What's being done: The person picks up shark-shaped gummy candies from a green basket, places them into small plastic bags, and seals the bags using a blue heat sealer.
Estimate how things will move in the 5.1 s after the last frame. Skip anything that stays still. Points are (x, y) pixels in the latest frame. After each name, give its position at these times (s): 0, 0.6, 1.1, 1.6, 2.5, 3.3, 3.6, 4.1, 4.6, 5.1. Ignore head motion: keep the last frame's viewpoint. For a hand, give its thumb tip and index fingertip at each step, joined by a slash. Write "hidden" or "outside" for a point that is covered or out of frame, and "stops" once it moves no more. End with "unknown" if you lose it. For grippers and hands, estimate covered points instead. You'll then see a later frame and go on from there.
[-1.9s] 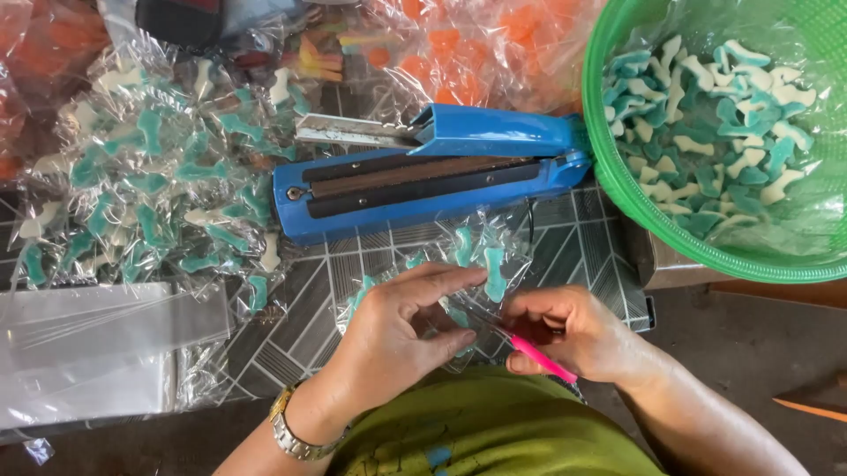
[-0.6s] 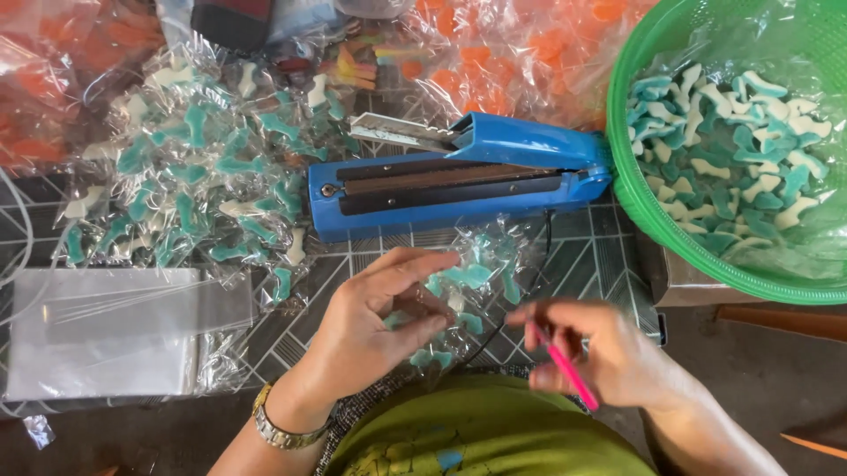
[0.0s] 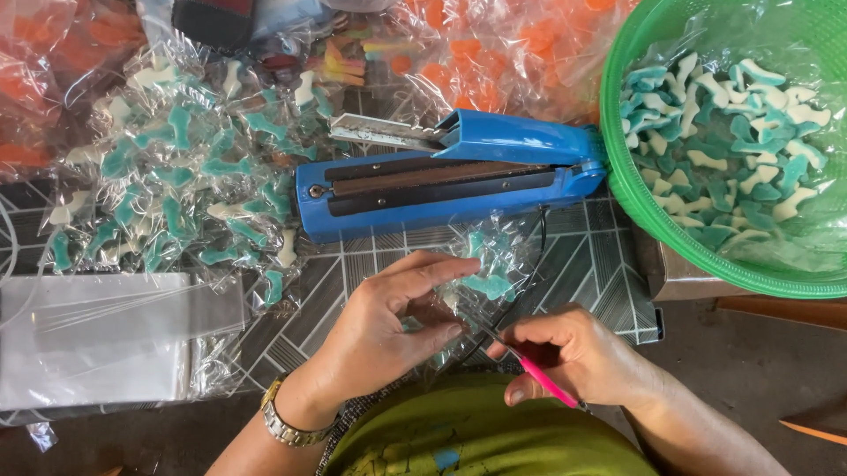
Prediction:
pink-handled scissors: (521, 360) (513, 353) (579, 309) (598, 278) (588, 282) (614, 340) (569, 374) (534, 358) (527, 357) (518, 353)
clear bag of teal gummies: (455, 304) (471, 310) (311, 239) hidden hidden hidden hidden hidden hidden hidden
clear bag of teal gummies: hidden hidden hidden hidden hidden (472, 303) (471, 297) (479, 307) (484, 319) (474, 315)
left hand: (459, 329)/(479, 265) (480, 338)/(498, 279) (330, 257)/(305, 208) (482, 304)/(486, 251) (490, 355)/(494, 326) (473, 317)/(468, 318) (452, 310)/(476, 278) (460, 324)/(491, 279) (470, 338)/(496, 290) (468, 345)/(488, 287)
right hand: (505, 403)/(489, 359) (492, 391)/(521, 373) (564, 330)/(555, 284) (569, 299)/(614, 274) (569, 289)/(602, 281) (606, 387)/(595, 317) (567, 425)/(538, 357) (523, 404)/(510, 361) (514, 399)/(500, 358) (501, 397)/(503, 360)

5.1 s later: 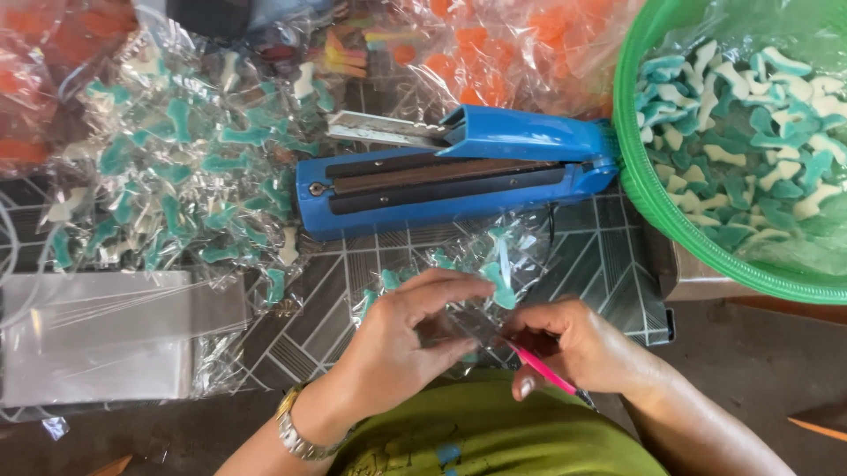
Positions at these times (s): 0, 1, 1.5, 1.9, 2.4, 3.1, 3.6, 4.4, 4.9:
pink-handled scissors: (524, 354) (558, 287) (531, 367) (535, 365) (525, 363) (527, 357) (579, 318) (561, 368) (549, 366)
clear bag of teal gummies: hidden (472, 326) (438, 309) (448, 315) (462, 333) (427, 311) hidden hidden hidden
clear bag of teal gummies: hidden hidden hidden hidden hidden hidden hidden (475, 299) (484, 316)
left hand: (473, 348)/(493, 289) (498, 358)/(503, 340) (450, 344)/(480, 292) (457, 347)/(492, 300) (465, 358)/(502, 315) (439, 337)/(468, 298) (364, 239)/(382, 249) (469, 322)/(498, 276) (476, 338)/(507, 293)
right hand: (506, 399)/(509, 361) (516, 307)/(526, 270) (507, 411)/(498, 363) (515, 411)/(500, 367) (505, 405)/(494, 361) (500, 382)/(498, 355) (548, 345)/(545, 309) (550, 416)/(521, 358) (532, 415)/(526, 374)

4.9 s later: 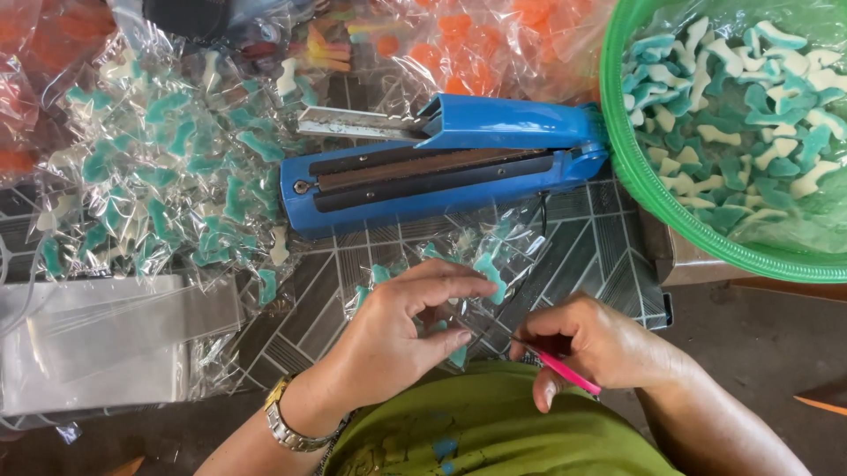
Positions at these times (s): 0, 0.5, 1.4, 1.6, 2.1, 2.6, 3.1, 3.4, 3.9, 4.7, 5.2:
pink-handled scissors: (544, 358) (528, 358) (537, 339) (537, 321) (555, 327) (534, 354) (522, 354) (514, 354) (554, 330) (560, 330) (545, 348)
clear bag of teal gummies: (474, 312) (483, 331) hidden hidden hidden hidden hidden hidden hidden hidden hidden
clear bag of teal gummies: hidden hidden (355, 267) (469, 307) (434, 298) (452, 316) (466, 333) (471, 342) hidden hidden hidden
clear bag of teal gummies: hidden hidden hidden hidden hidden hidden hidden hidden (420, 272) (445, 255) (482, 282)
left hand: (467, 334)/(496, 288) (483, 351)/(506, 307) (363, 267)/(342, 248) (482, 327)/(471, 303) (448, 322)/(456, 261) (452, 333)/(490, 287) (455, 348)/(497, 307) (458, 346)/(506, 309) (203, 154)/(185, 98) (413, 272)/(457, 231) (465, 324)/(503, 267)
right hand: (527, 408)/(521, 368) (515, 401)/(546, 362) (499, 377)/(490, 308) (494, 343)/(497, 272) (520, 357)/(498, 284) (515, 408)/(514, 356) (504, 408)/(503, 356) (492, 401)/(534, 356) (533, 369)/(556, 338) (526, 357)/(536, 329) (528, 399)/(504, 337)

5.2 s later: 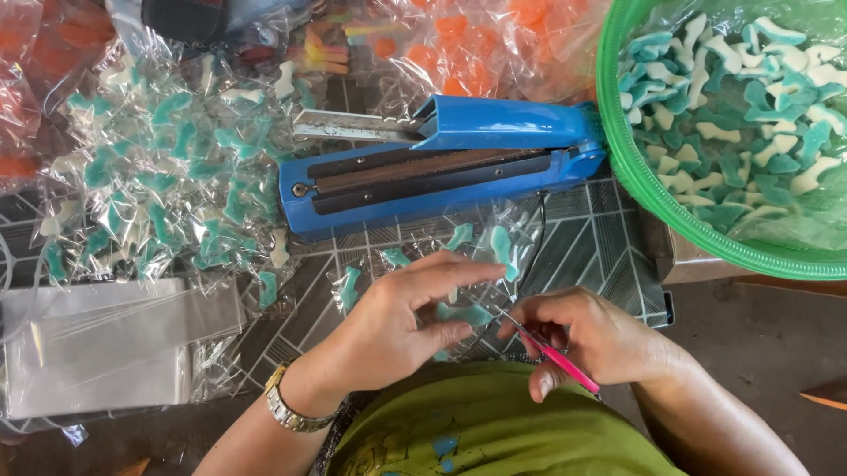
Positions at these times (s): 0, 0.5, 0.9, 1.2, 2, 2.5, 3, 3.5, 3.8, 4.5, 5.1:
pink-handled scissors: (547, 350) (543, 349) (541, 344) (541, 348) (539, 352) (532, 313) (553, 345) (538, 352) (524, 349) (547, 338) (553, 333)
clear bag of teal gummies: (482, 286) (485, 299) (486, 304) (489, 313) (223, 161) hidden hidden hidden hidden hidden hidden
clear bag of teal gummies: hidden hidden hidden hidden hidden (463, 307) (424, 296) (457, 308) (469, 315) (242, 215) hidden
left hand: (466, 328)/(502, 270) (463, 340)/(506, 275) (467, 347)/(507, 280) (471, 356)/(510, 287) (238, 215)/(190, 127) (460, 331)/(441, 324) (440, 321)/(460, 277) (458, 328)/(495, 296) (465, 332)/(501, 298) (277, 216)/(259, 181) (408, 297)/(425, 232)
right hand: (530, 402)/(506, 339) (533, 402)/(506, 343) (522, 396)/(514, 347) (518, 397)/(510, 349) (516, 386)/(541, 361) (491, 334)/(490, 265) (526, 389)/(499, 320) (514, 403)/(540, 356) (503, 401)/(507, 351) (517, 378)/(552, 340) (525, 369)/(551, 334)

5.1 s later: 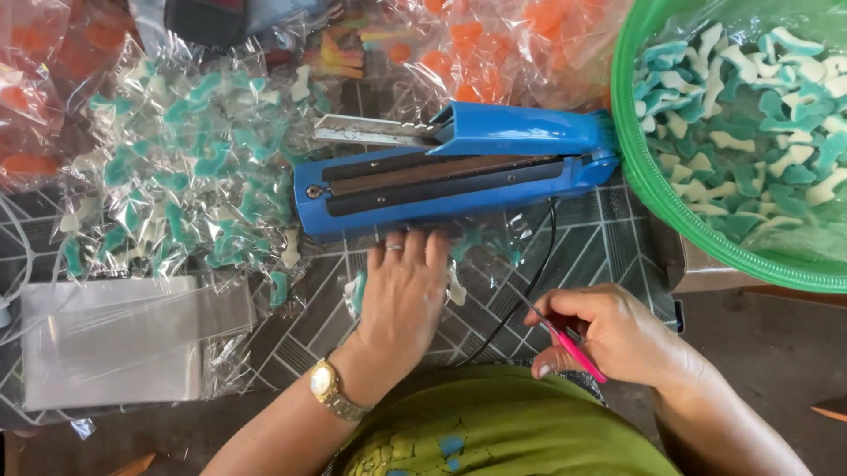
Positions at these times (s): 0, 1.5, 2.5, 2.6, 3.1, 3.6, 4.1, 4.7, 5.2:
pink-handled scissors: (561, 337) (544, 359) (536, 362) (530, 360) (521, 357) (539, 359) (523, 324) (560, 324) (556, 355)
clear bag of teal gummies: (413, 262) (477, 313) (486, 324) (487, 326) (487, 327) (277, 194) hidden hidden hidden
clear bag of teal gummies: hidden hidden hidden hidden hidden hidden (438, 323) (453, 288) (449, 287)
left hand: (416, 298)/(434, 234) (459, 336)/(490, 280) (468, 347)/(502, 290) (469, 349)/(503, 293) (468, 350)/(500, 294) (283, 225)/(276, 160) (450, 321)/(442, 217) (458, 310)/(472, 262) (449, 306)/(475, 264)
right hand: (533, 372)/(559, 338) (533, 421)/(518, 360) (520, 419)/(515, 366) (515, 417)/(513, 366) (507, 414)/(543, 357) (515, 410)/(511, 356) (481, 350)/(480, 263) (530, 362)/(515, 310) (543, 417)/(521, 349)

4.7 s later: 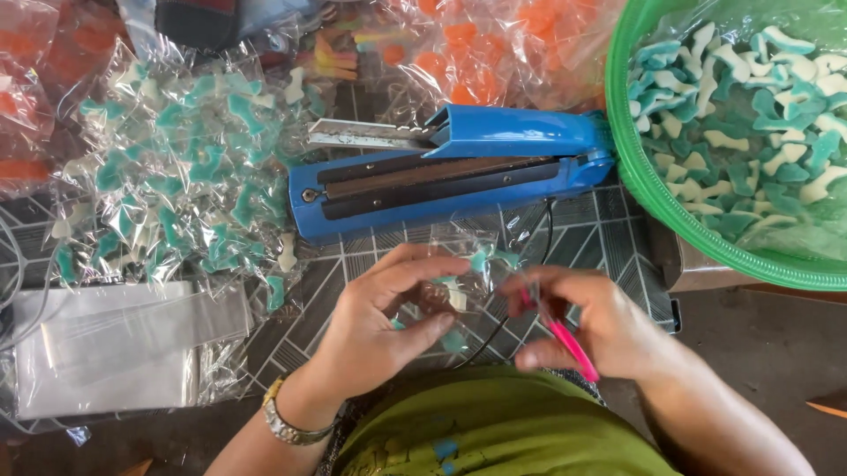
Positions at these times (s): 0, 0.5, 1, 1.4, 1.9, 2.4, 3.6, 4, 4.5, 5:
pink-handled scissors: (556, 328) (552, 358) (542, 355) (535, 356) (523, 357) (554, 346) (551, 354) (544, 353) (534, 352) (536, 345)
clear bag of teal gummies: (447, 294) (444, 292) (464, 319) (477, 332) (482, 342) (217, 121) hidden hidden hidden hidden
clear bag of white and teal gummies: (457, 296) (457, 296) (457, 296) (457, 296) (457, 296) (457, 296) (478, 292) (474, 295) (487, 308) (491, 303)
left hand: (453, 315)/(467, 267) (444, 311)/(470, 269) (450, 327)/(491, 296) (456, 337)/(498, 304) (466, 346)/(504, 311) (205, 150)/(165, 84) (446, 308)/(485, 276) (447, 313)/(487, 275) (463, 329)/(500, 285) (469, 329)/(505, 277)
right hand: (525, 366)/(511, 314) (539, 421)/(517, 353) (524, 413)/(524, 361) (517, 413)/(526, 360) (506, 413)/(543, 359) (523, 389)/(530, 336) (529, 412)/(512, 344) (528, 415)/(509, 348) (512, 403)/(506, 356) (508, 388)/(512, 359)

